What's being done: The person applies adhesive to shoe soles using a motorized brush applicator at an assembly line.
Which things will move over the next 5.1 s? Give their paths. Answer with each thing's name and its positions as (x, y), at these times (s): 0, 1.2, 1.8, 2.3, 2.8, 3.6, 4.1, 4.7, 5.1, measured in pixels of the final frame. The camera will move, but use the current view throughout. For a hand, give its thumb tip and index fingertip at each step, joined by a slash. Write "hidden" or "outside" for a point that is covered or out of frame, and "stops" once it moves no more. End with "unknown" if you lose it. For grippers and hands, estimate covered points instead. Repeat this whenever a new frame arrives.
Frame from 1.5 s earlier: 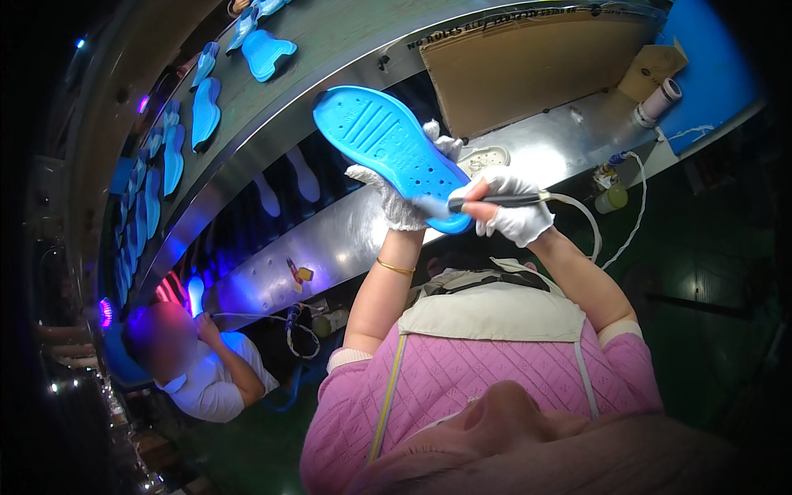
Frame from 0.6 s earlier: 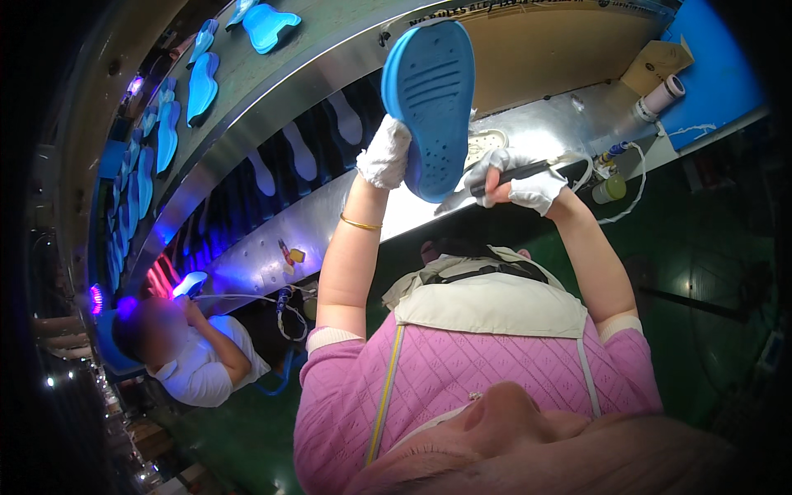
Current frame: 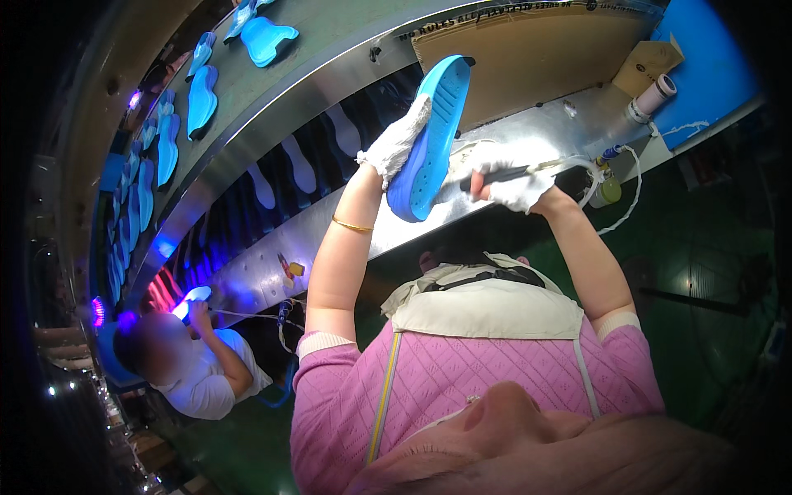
brush applicator with hose: (497, 177) (502, 151) (480, 166) (485, 195) (492, 259) (488, 270) (481, 230) (503, 219) (492, 221)
blue shoe sole: (431, 139) (451, 164) (419, 146) (432, 140) (442, 187) (434, 178) (464, 192) (459, 167) (456, 176)
left hand: (426, 101)/(439, 113) (400, 135)/(448, 127) (368, 124)/(418, 113) (393, 158)/(437, 138) (396, 212)/(446, 177) (390, 189)/(439, 172) (435, 171)/(460, 177) (421, 165)/(464, 160) (419, 182)/(451, 168)
right hand: (478, 195)/(477, 190) (477, 155)/(482, 147) (458, 173)/(458, 165) (467, 198)/(469, 190) (477, 258)/(475, 253) (477, 277)/(478, 271) (474, 248)/(470, 239) (483, 224)/(484, 218) (471, 228)/(475, 220)

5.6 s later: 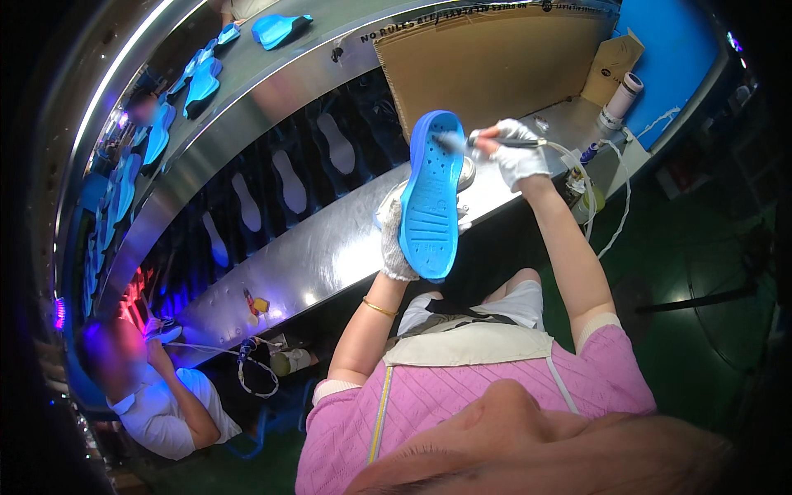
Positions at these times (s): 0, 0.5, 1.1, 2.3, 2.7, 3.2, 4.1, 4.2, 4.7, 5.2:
brush applicator with hose: (495, 142) (485, 157) (526, 171) (496, 211) (466, 216) (442, 224) (459, 252) (452, 264) (457, 239) (451, 245)
blue shoe sole: (432, 194) (413, 189) outside hidden hidden hidden hidden hidden hidden hidden
blue shoe sole: (280, 30) (280, 30) (280, 30) (361, 265) (414, 272) (415, 250) (399, 229) (382, 220) (344, 200) (378, 185)
left hand: (390, 200)/(437, 187) (383, 206)/(413, 187) outside (284, 168)/(327, 183) (349, 236)/(412, 210) (356, 218)/(403, 199) (359, 235)/(412, 211) (344, 230)/(401, 197) (306, 233)/(366, 171) (331, 216)/(385, 167)
right hand: (475, 147)/(479, 143) (468, 170)/(470, 163) (509, 175)/(515, 167) (482, 211)/(490, 197) (445, 221)/(452, 206) (426, 229)/(431, 212) (443, 257)/(445, 252) (436, 263)/(436, 260) (439, 250)/(441, 241) (438, 258)/(440, 249)

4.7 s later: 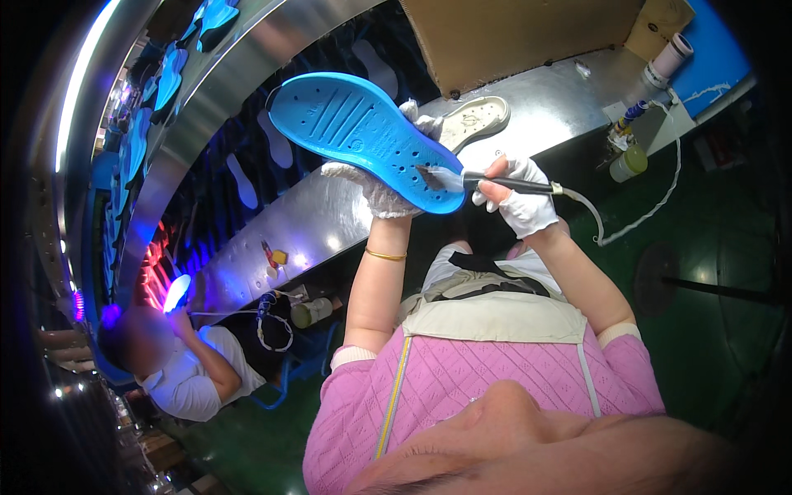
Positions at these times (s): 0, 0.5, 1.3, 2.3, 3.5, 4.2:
brush applicator with hose: (497, 183) (489, 189) (492, 171) (415, 141) (492, 181) (506, 182)
blue shoe sole: (369, 136) (407, 119) (441, 139) (392, 189) (412, 155) (445, 88)
left hand: (326, 174)/(393, 104) (354, 154)/(416, 100) (441, 98)/(443, 108) (352, 172)/(395, 152) (353, 139)/(408, 115) (395, 112)/(446, 88)
right hand: (477, 194)/(479, 184) (475, 203)/(477, 193) (475, 186)/(475, 175) (394, 150)/(402, 140) (469, 192)/(468, 184) (488, 180)/(489, 174)

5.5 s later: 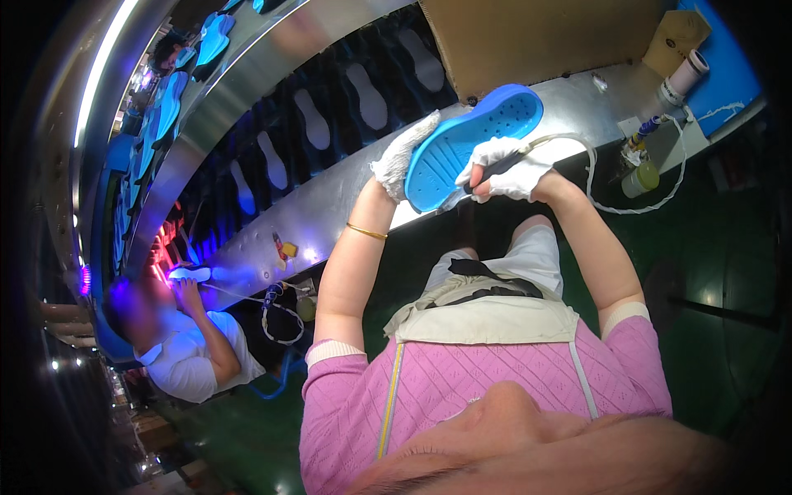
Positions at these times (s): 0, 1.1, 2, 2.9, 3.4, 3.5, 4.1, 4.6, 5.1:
brush applicator with hose: (489, 171) (507, 134) (548, 125) (509, 147) (486, 175) (483, 167) (465, 218) (479, 240) (469, 219)
blue shoe sole: (468, 142) (440, 142) outside hidden hidden hidden hidden hidden hidden
blue shoe sole: outside outside outside (314, 128) (446, 222) (451, 214) (436, 211) (439, 214) (373, 159)
left hand: (430, 114)/(459, 128) (397, 142)/(437, 135) outside (157, 165)/(185, 147) (374, 189)/(435, 167) (376, 189)/(431, 160) (365, 190)/(415, 168) (387, 213)/(443, 196) (331, 191)/(385, 138)
right hand: (474, 196)/(472, 184) (493, 144)/(497, 140) (532, 130)/(541, 120) (493, 149)/(502, 136) (462, 178)/(469, 168) (460, 170)/(468, 160) (444, 230)/(446, 217) (467, 244)/(471, 236) (450, 230)/(449, 220)

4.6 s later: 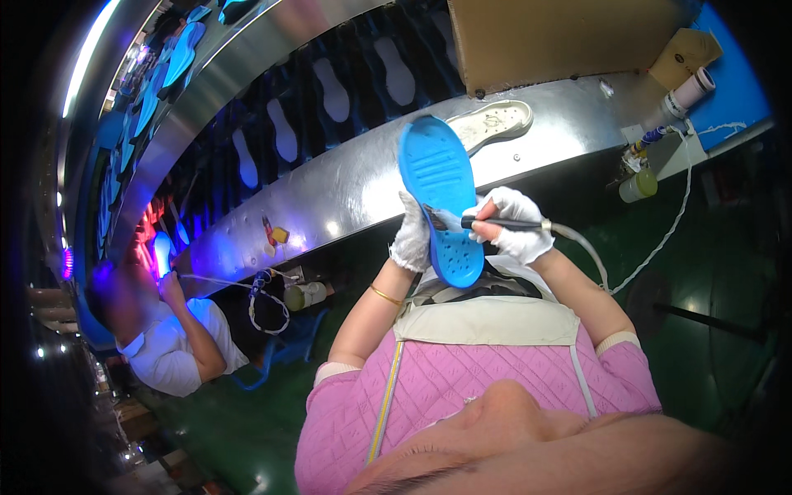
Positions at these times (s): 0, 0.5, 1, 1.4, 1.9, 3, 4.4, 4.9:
brush applicator with hose: (490, 224) (484, 200) (485, 193) (483, 190) (493, 156) (506, 191) (498, 210) (494, 182)
blue shoe sole: (442, 200) (378, 140) (401, 131) (437, 128) (436, 132) (453, 195) (438, 105) (422, 100)
left hand: (397, 190)/(451, 180) (339, 163)/(400, 114) (350, 167)/(409, 107) (422, 101)/(440, 109) (432, 91)/(437, 107) (404, 164)/(449, 148) (382, 142)/(439, 109) (360, 125)/(430, 98)
right hand: (477, 228)/(482, 220) (464, 210)/(463, 200) (469, 210)/(467, 200) (468, 205)/(467, 200) (478, 173)/(477, 168) (479, 194)/(482, 182) (477, 206)/(479, 198) (473, 192)/(473, 185)

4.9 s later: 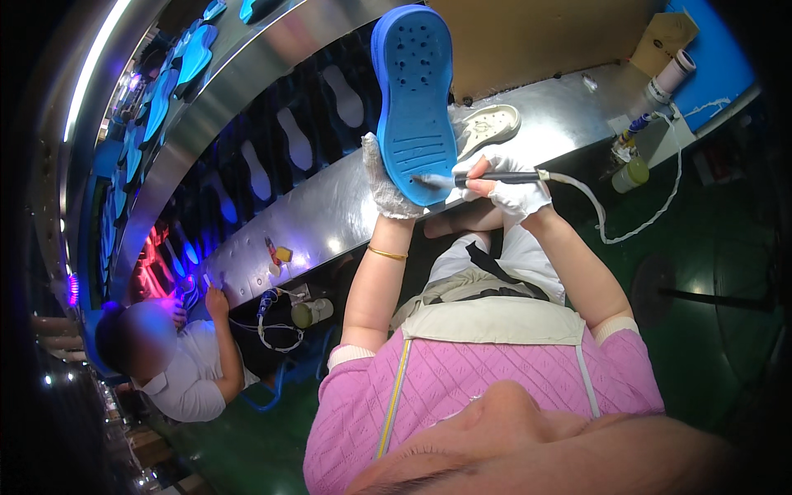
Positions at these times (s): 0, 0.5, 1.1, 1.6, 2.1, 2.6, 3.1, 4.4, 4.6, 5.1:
brush applicator with hose: (488, 179) (485, 183) (485, 170) (530, 108) (514, 143) (533, 131) (556, 135) (495, 171) (470, 192) (467, 219)
blue shoe sole: (415, 109) (431, 111) (465, 148) (452, 150) (437, 144) (424, 111) outside hidden hidden hidden
blue shoe sole: (254, 6) (254, 6) (254, 6) (254, 6) (254, 6) (254, 6) (254, 6) (445, 229) (451, 214) (431, 211)
left hand: (359, 135)/(422, 107) (371, 118)/(422, 112) (434, 119)/(458, 132) (413, 133)/(460, 134) (400, 147)/(438, 139) (371, 110)/(430, 103) outside (374, 192)/(429, 158) (387, 178)/(437, 154) (369, 174)/(427, 156)
right hand: (468, 190)/(468, 184) (469, 197)/(471, 190) (483, 193)/(479, 179) (512, 109)/(515, 107) (498, 160)/(502, 152) (519, 140)/(525, 134) (536, 140)/(546, 128) (470, 175)/(480, 162) (453, 193)/(460, 178) (454, 223)/(455, 213)

